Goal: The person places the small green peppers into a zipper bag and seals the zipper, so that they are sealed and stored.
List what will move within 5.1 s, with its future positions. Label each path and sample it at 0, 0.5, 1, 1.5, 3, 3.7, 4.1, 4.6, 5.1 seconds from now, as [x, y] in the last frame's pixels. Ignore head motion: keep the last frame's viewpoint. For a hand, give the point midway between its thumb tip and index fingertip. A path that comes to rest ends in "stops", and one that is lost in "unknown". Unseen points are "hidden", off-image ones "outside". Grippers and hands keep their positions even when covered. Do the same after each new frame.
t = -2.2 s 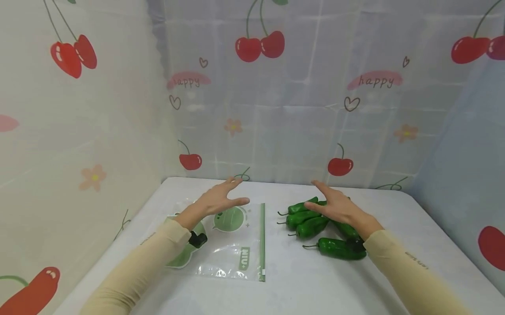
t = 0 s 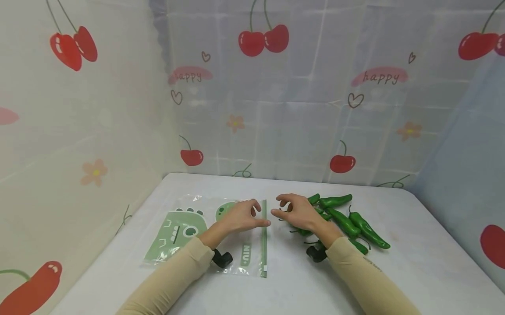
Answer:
left hand: [267, 218] [268, 222] [267, 226] [268, 227] [263, 226] [256, 223] [254, 219] stops
right hand: [276, 207] [271, 208] [272, 210] [271, 211] [264, 219] [261, 227] stops

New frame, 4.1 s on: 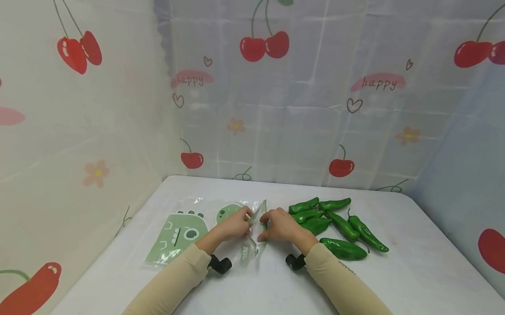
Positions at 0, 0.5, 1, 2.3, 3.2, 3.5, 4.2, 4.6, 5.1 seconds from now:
right hand: [261, 231] [262, 232] [262, 231] [263, 230] [263, 230] [264, 229] [261, 225] [261, 221] [267, 220]

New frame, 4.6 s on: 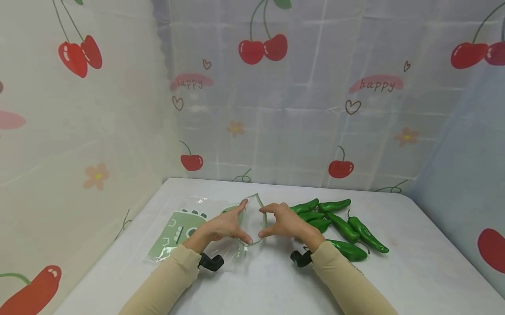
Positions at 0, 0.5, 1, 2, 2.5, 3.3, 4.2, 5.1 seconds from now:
small green pepper: [347, 251] [347, 251] [347, 251] [347, 251] [347, 251] [332, 244] [331, 241] [321, 225]
right hand: [261, 222] [267, 221] [280, 225] [306, 233] [320, 237] [329, 247] [328, 244] [320, 229]

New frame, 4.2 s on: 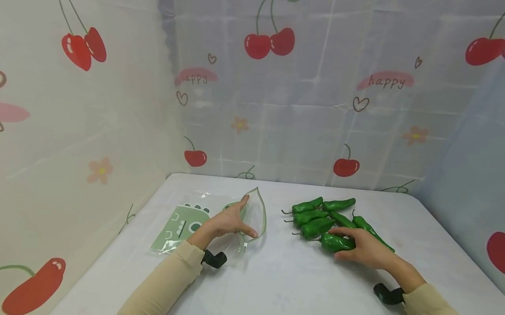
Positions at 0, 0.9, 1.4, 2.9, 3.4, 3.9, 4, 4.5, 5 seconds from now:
small green pepper: [339, 244] [330, 228] [315, 220] [279, 215] [275, 215] [269, 215] [269, 215] [266, 215] [263, 220]
right hand: [332, 244] [324, 229] [312, 221] [281, 216] [277, 216] [274, 214] [274, 215] [274, 214] [274, 219]

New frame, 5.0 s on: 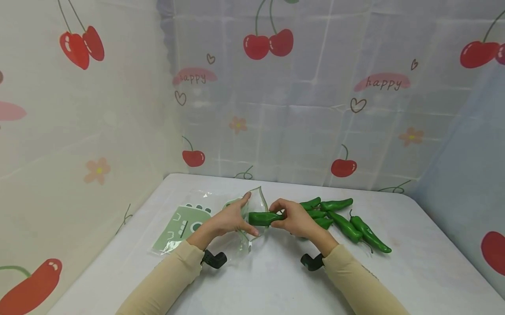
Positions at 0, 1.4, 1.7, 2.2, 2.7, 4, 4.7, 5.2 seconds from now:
small green pepper: [264, 219] [252, 218] [252, 219] [250, 217] [247, 218] hidden hidden hidden
right hand: [272, 219] [265, 218] [265, 219] [260, 218] [253, 220] [269, 215] [294, 217] [306, 221]

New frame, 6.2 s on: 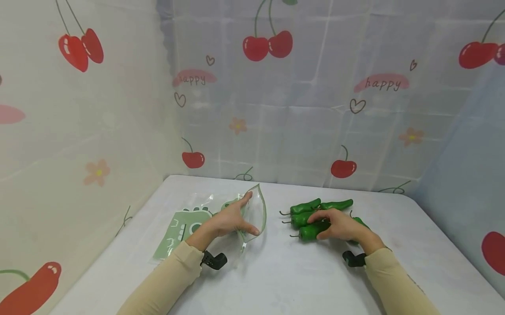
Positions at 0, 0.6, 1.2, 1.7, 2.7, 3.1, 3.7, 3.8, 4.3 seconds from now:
small green pepper: [314, 230] [314, 233] [313, 234] [313, 230] [308, 217] [304, 215] [293, 211] [292, 211] [286, 208]
right hand: [314, 231] [315, 236] [314, 237] [311, 230] [309, 216] [304, 213] [294, 208] [293, 208] [288, 206]

